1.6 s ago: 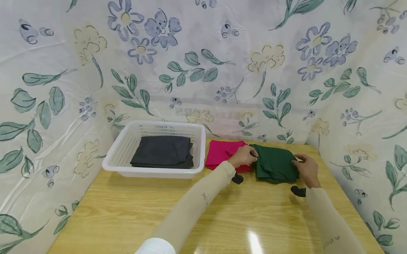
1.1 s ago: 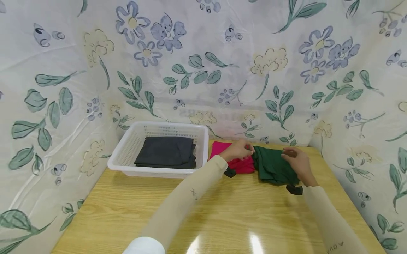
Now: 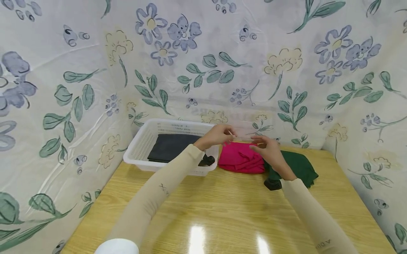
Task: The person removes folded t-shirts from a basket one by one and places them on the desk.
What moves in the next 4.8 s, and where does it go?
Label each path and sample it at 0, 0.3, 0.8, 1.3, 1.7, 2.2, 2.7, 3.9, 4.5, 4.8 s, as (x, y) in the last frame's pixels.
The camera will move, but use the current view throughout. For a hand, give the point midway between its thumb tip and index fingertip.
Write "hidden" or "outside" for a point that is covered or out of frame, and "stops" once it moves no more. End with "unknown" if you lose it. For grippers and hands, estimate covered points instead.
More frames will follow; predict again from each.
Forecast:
left hand: (225, 137) (213, 135) (192, 132) (174, 131) (166, 132) (160, 134) (159, 139) (154, 147) (154, 146) (154, 143)
right hand: (239, 141) (229, 141) (213, 141) (199, 142) (190, 145) (181, 149) (180, 151) (179, 151) (178, 148) (178, 145)

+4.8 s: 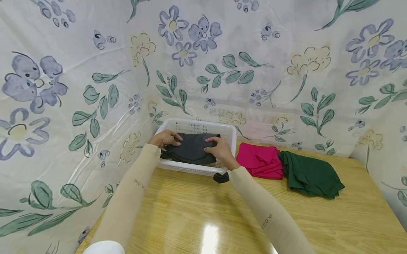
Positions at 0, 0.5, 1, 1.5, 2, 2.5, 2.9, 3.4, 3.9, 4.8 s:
folded dark grey t-shirt: (193, 147) (197, 144) (203, 143) (213, 143) (223, 144) (236, 151) (248, 156) (261, 163) (271, 173) (280, 189)
left hand: (171, 142) (175, 137) (180, 135) (187, 135) (197, 136) (208, 142) (217, 149) (228, 155) (238, 164) (246, 180)
right hand: (195, 145) (200, 141) (207, 139) (217, 140) (229, 142) (244, 149) (255, 155) (270, 163) (281, 174) (289, 190)

